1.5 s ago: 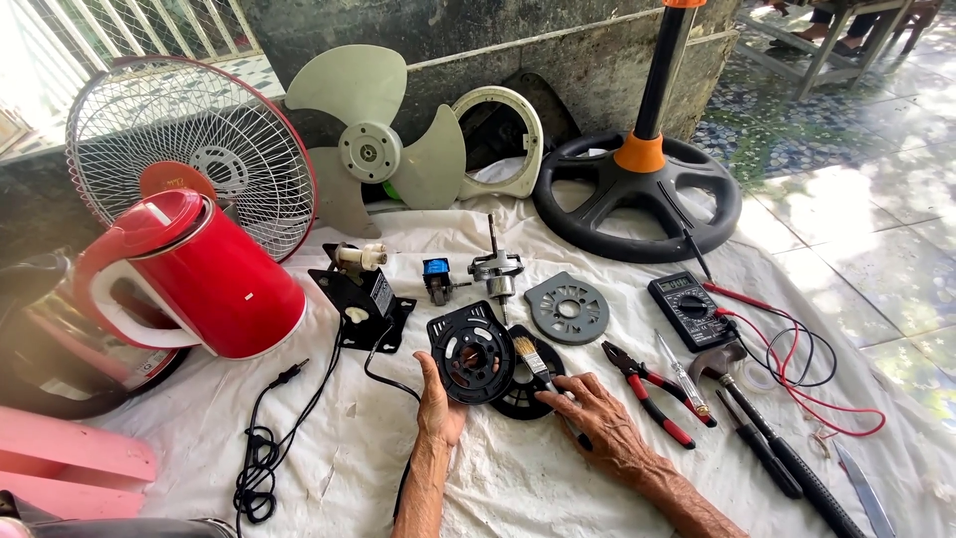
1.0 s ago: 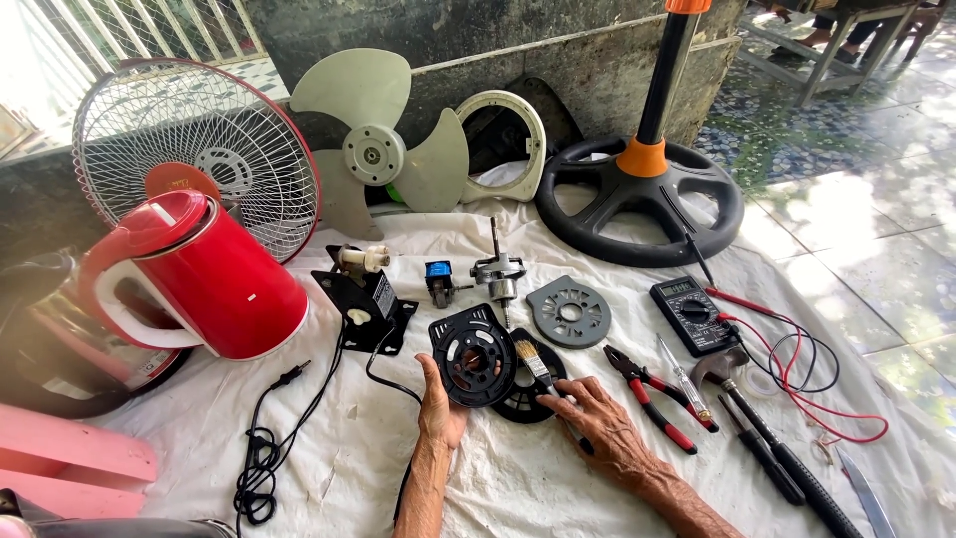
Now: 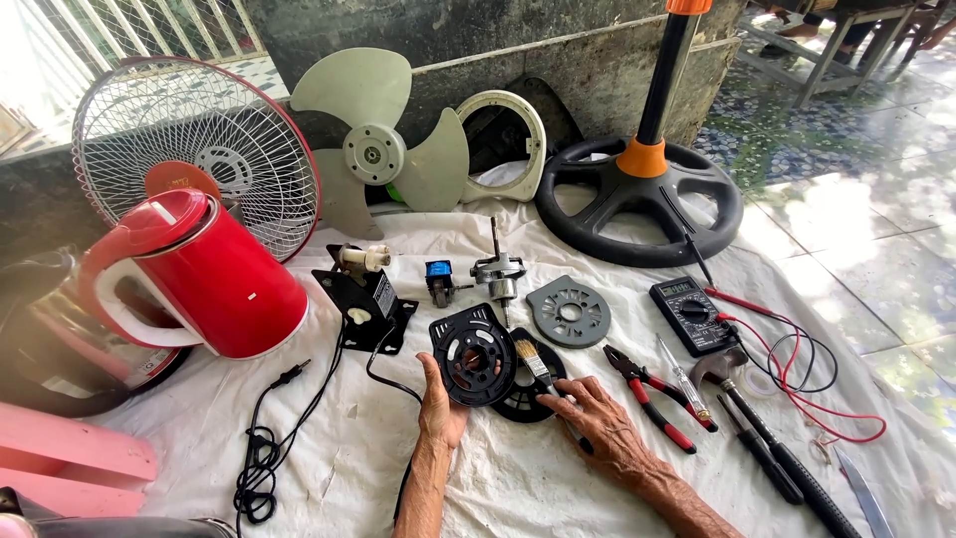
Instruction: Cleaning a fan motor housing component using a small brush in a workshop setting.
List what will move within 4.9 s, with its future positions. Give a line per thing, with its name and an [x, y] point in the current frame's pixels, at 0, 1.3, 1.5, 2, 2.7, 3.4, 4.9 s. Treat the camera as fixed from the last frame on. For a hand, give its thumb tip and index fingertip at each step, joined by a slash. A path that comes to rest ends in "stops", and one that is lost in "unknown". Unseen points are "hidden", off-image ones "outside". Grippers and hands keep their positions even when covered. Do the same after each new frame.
black metal motor housing cover: [474, 356] [474, 357] [475, 357] [474, 356] [473, 357] [474, 357] [488, 368]
left hand: [420, 355]/[467, 338] [421, 354]/[465, 336] [420, 353]/[462, 336] [421, 354]/[469, 338] [420, 354]/[463, 337] [420, 356]/[454, 338] [442, 360]/[478, 349]

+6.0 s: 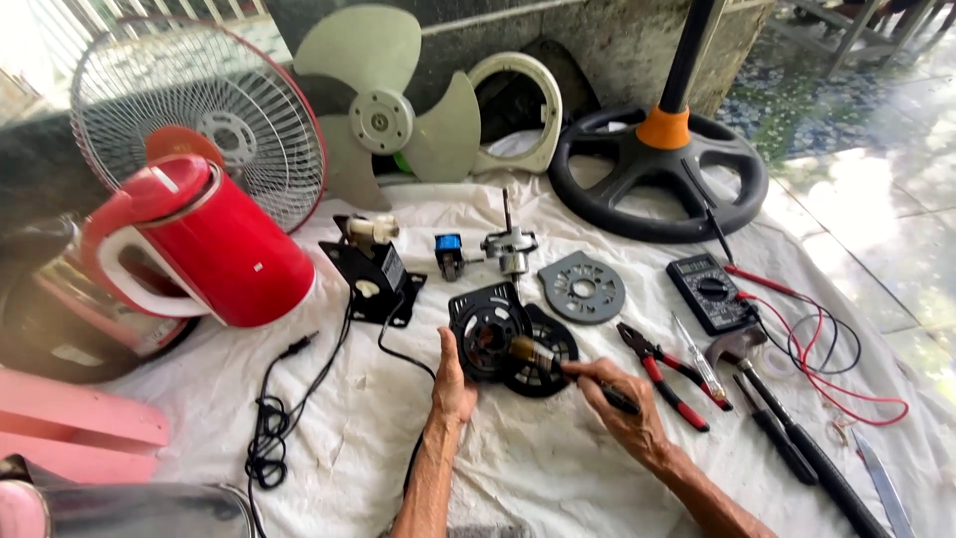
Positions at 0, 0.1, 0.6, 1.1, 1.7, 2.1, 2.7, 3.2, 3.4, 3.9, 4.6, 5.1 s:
black metal motor housing cover: [488, 332] [490, 334] [516, 349] [514, 350] [494, 337] [497, 334] [496, 334] [496, 336] [502, 342] [482, 328] stops
small paintbrush with black handle: [572, 372] [578, 370] [568, 367] [545, 406] [585, 359] [573, 363] [571, 362] [576, 361] [568, 367] [574, 364] [566, 364] [565, 363]
left hand: [441, 330]/[481, 316] [444, 330]/[476, 318] [466, 336]/[514, 331] [460, 336]/[510, 331] [439, 331]/[478, 316] [441, 327]/[490, 317] [442, 326]/[495, 317] [442, 327]/[494, 318] [452, 332]/[491, 318] [431, 330]/[459, 313] [434, 327]/[476, 312] [433, 326]/[472, 312]
right hand: [584, 382]/[566, 364] [587, 378]/[572, 361] [573, 392]/[564, 365] [558, 413]/[534, 401] [592, 377]/[576, 362] [594, 391]/[562, 363] [598, 396]/[561, 362] [582, 384]/[566, 359] [575, 396]/[564, 368] [579, 388]/[563, 365] [600, 404]/[555, 372] [605, 409]/[554, 372]

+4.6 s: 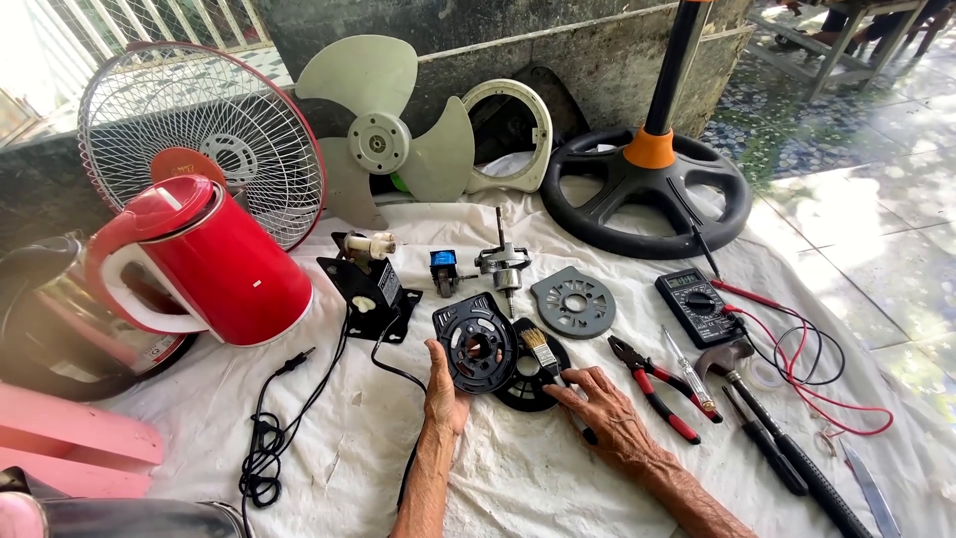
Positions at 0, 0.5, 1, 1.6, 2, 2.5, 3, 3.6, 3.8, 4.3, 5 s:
left hand: [428, 341]/[469, 328] [427, 341]/[466, 327] [427, 341]/[468, 327] [426, 341]/[465, 326] [428, 340]/[469, 327] [428, 341]/[468, 328] [428, 340]/[467, 325] [427, 340]/[457, 323] [428, 339]/[459, 323] [428, 344]/[441, 334] [429, 340]/[469, 325]
right hand: [591, 418]/[547, 386] [596, 423]/[545, 386] [591, 423]/[546, 385] [589, 421]/[545, 386] [589, 419]/[547, 386] [589, 421]/[545, 385] [603, 409]/[545, 385] [648, 496]/[593, 430] [633, 506]/[587, 468] [569, 516]/[537, 498] [588, 416]/[561, 406]

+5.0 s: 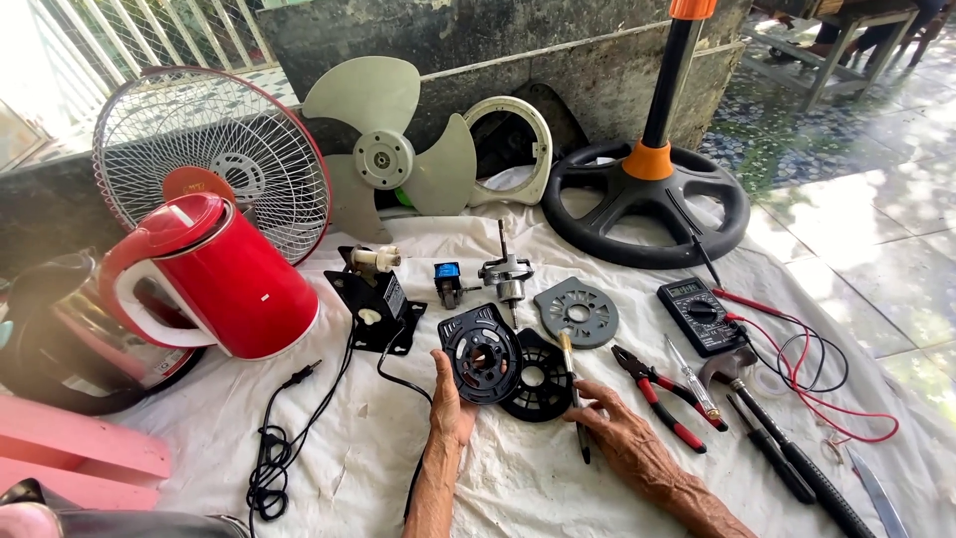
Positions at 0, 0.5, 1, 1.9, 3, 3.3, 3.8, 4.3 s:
black metal motor housing cover: [481, 354] [482, 355] [507, 369] [488, 355] stops
small paintbrush with black handle: [575, 393] [583, 396] [568, 400] [554, 425] [545, 363] [504, 412] [515, 350] [515, 350]
left hand: [433, 352]/[473, 336] [434, 353]/[477, 336] [458, 359]/[495, 351] [442, 356]/[477, 345] [439, 358]/[485, 339] [430, 358]/[483, 336] [432, 353]/[475, 339] [429, 356]/[475, 338]
right hand: [592, 425]/[565, 416] [591, 427]/[587, 416] [586, 435]/[564, 423] [567, 452]/[553, 451] [550, 386]/[539, 369] [513, 424]/[496, 419] [524, 352]/[507, 348] [527, 350]/[510, 349]

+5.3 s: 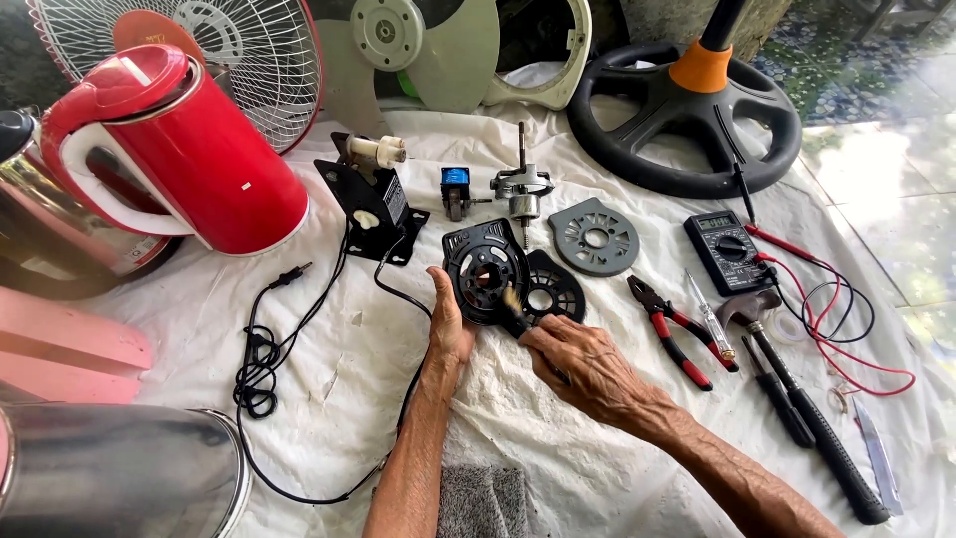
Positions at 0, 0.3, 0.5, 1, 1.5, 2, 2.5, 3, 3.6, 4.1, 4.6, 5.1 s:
black metal motor housing cover: [485, 271] [492, 273] [492, 274] [489, 273] [491, 273] [488, 270] [483, 267] [502, 279] [551, 216] [528, 248] [507, 261] [502, 260]
small paintbrush with black handle: [529, 327] [523, 322] [545, 309] [537, 322] [546, 280] [526, 313] [552, 390] [551, 402] [551, 402] [551, 402] [551, 402] [559, 385]
left hand: [428, 275]/[457, 266] [437, 262]/[479, 255] [432, 266]/[471, 255] [434, 263]/[466, 247] [435, 268]/[469, 250] [433, 259]/[471, 242] [419, 269]/[474, 247] [439, 259]/[491, 245] [460, 265]/[491, 249] [481, 272]/[507, 246] [489, 273]/[498, 258] [482, 270]/[492, 249]
right hand: [531, 350]/[532, 353] [533, 320]/[517, 324] [553, 308]/[537, 309] [541, 330]/[523, 325] [548, 296]/[536, 288] [531, 328]/[515, 325] [581, 417]/[542, 407] [541, 300]/[533, 289] [594, 249]/[599, 236] [549, 284]/[558, 270] [545, 362]/[539, 356] [586, 417]/[559, 381]

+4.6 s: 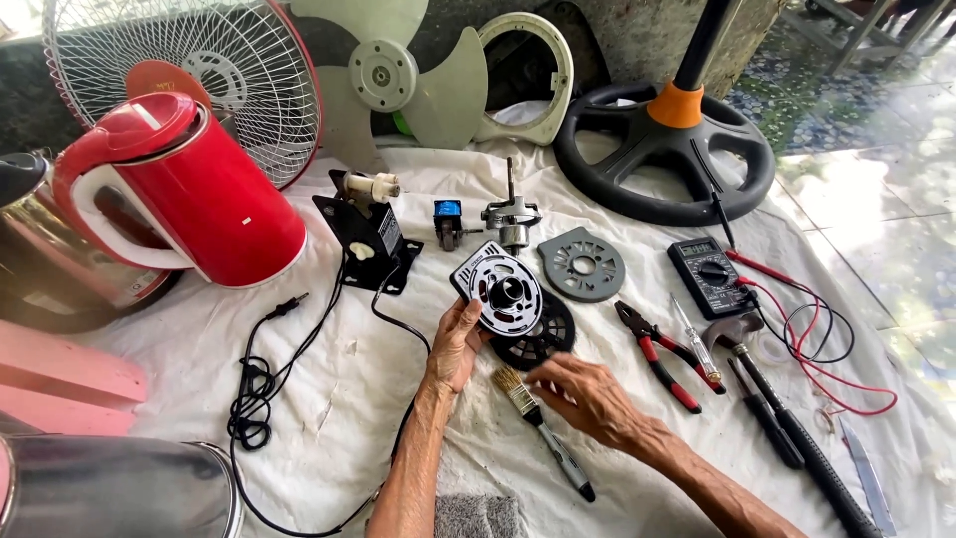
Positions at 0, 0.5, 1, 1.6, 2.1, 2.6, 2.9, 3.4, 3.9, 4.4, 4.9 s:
small paintbrush with black handle: [542, 429] [550, 411] [600, 298] [560, 331] [566, 330] [565, 330] [563, 331] [593, 323] [565, 326] [569, 323] [591, 315]
left hand: [479, 301]/[488, 287] [473, 299]/[483, 278] [474, 301]/[474, 272] [472, 297]/[484, 282] [473, 298]/[484, 284] [475, 300]/[486, 282] [474, 300]/[485, 283] [476, 300]/[486, 282] [476, 299]/[486, 279] [474, 300]/[482, 280] [472, 299]/[476, 281]
right hand: [535, 388]/[529, 383] [577, 444]/[550, 408] [625, 321]/[597, 314] [580, 350]/[566, 342] [583, 351]/[570, 338] [583, 349]/[568, 337] [583, 350]/[568, 337] [602, 354]/[601, 327] [578, 349]/[570, 329] [584, 348]/[581, 329] [599, 314]/[591, 318]

